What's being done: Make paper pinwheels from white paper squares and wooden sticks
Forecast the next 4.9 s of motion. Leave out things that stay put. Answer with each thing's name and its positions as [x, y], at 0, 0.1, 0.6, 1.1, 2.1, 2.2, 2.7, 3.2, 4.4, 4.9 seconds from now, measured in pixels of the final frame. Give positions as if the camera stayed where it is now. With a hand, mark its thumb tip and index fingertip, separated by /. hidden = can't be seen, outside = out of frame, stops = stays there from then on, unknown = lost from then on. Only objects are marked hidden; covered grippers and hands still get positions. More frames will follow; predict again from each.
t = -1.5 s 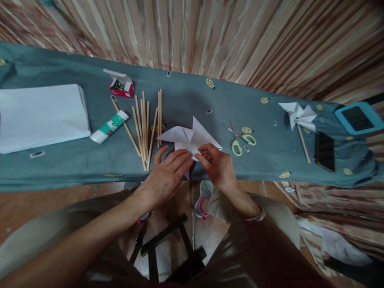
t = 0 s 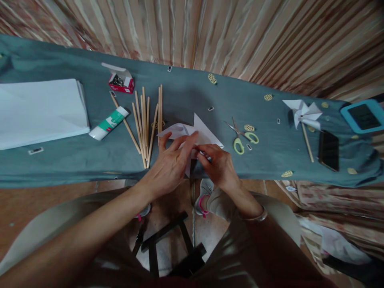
left hand: [180, 161]/[200, 134] [180, 159]/[199, 131] [182, 157]/[201, 132] [182, 158]/[202, 132] [187, 150]/[197, 128] [186, 150]/[197, 127] [180, 150]/[189, 115] [179, 154]/[177, 122] [176, 143]/[187, 121] [178, 157]/[192, 142]
right hand: [199, 154]/[192, 150] [199, 153]/[192, 150] [198, 153]/[191, 151] [198, 153]/[192, 150] [195, 158]/[193, 157] [195, 158]/[193, 158] [194, 157]/[192, 152] [201, 149]/[198, 141] [212, 174]/[205, 159] [206, 173]/[199, 168]

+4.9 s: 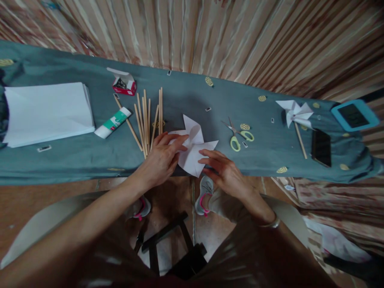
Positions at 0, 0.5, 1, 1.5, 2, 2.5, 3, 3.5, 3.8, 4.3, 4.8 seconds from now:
left hand: [177, 153]/[191, 139] [178, 154]/[191, 138] [177, 154]/[191, 138] [178, 154]/[193, 136] [183, 150]/[193, 133] [183, 150]/[195, 133] [184, 155]/[199, 140] [185, 157]/[200, 144] [187, 154]/[196, 140] [186, 149]/[192, 130] [176, 141]/[183, 120]
right hand: [204, 168]/[198, 164] [201, 156]/[198, 159] [200, 152]/[199, 157] [200, 152]/[199, 157] [199, 152]/[199, 155] [198, 153]/[199, 155] [198, 152]/[199, 155] [199, 153]/[200, 155] [199, 152]/[199, 156] [196, 157]/[190, 155] [195, 157]/[190, 153]

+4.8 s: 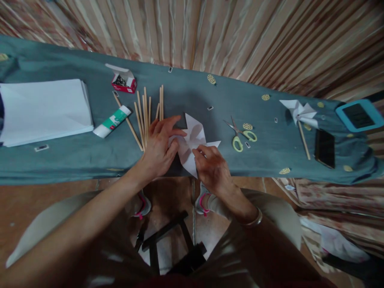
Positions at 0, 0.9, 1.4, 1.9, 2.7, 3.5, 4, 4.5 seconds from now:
white paper pinwheel without a stick: [191, 144] [191, 144] [190, 145] [191, 145] [183, 149] [198, 148] [196, 147] [194, 147]
left hand: [178, 141]/[185, 120] [170, 142]/[182, 124] [170, 144]/[183, 129] [174, 160]/[175, 148] [184, 157]/[187, 156] [202, 156]/[200, 157] [202, 154]/[196, 156] [195, 150]/[192, 153]
right hand: [197, 158]/[191, 153] [195, 155]/[190, 152] [202, 158]/[192, 148] [203, 138]/[208, 125] [194, 142]/[199, 126] [202, 153]/[210, 134] [200, 146]/[208, 133] [195, 153]/[205, 134]

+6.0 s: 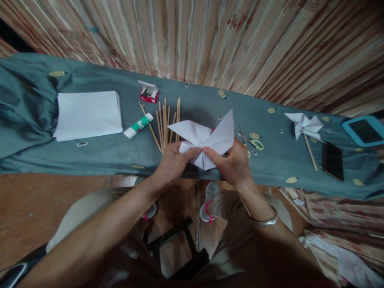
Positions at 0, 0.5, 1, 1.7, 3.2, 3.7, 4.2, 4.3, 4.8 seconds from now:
white paper pinwheel without a stick: [201, 146] [206, 147] [190, 154] [191, 153] [39, 117] [6, 116] [12, 115] [14, 115] [57, 119]
right hand: [204, 148]/[210, 136] [205, 148]/[213, 140] [193, 154]/[199, 144] [193, 155]/[196, 144] [155, 109]/[152, 112] unknown

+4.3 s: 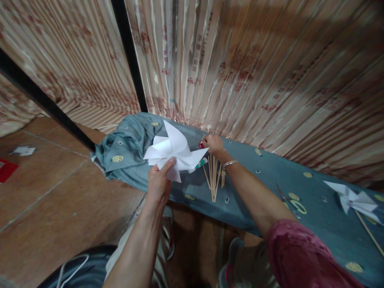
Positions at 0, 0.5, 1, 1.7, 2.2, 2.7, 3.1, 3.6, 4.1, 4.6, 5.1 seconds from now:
white paper pinwheel without a stick: [174, 154] [190, 160] [216, 164] [229, 172] [231, 171] [239, 175] stops
small metal thumbtack: hidden hidden hidden hidden [267, 194] [241, 182] [240, 179] stops
left hand: [179, 158]/[172, 156] [194, 163]/[186, 161] [220, 167]/[213, 164] [233, 175]/[225, 173] [234, 175]/[228, 175] [241, 178]/[237, 180] stops
right hand: [201, 143]/[203, 140] [236, 177]/[233, 184] [245, 189]/[242, 186] [246, 192]/[241, 190] [275, 194]/[275, 193] [243, 184]/[242, 182] [241, 182]/[243, 182] [240, 182]/[242, 182] [241, 182]/[241, 181] stops

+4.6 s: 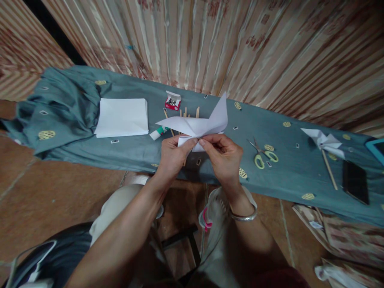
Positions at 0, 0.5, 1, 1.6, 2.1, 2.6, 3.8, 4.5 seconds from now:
left hand: [201, 139]/[198, 141] [201, 139]/[198, 141] [201, 139]/[198, 142] [202, 140]/[198, 144] [203, 141]/[199, 144] [204, 140]/[200, 145] [206, 141]/[200, 144] [202, 142]/[200, 150]

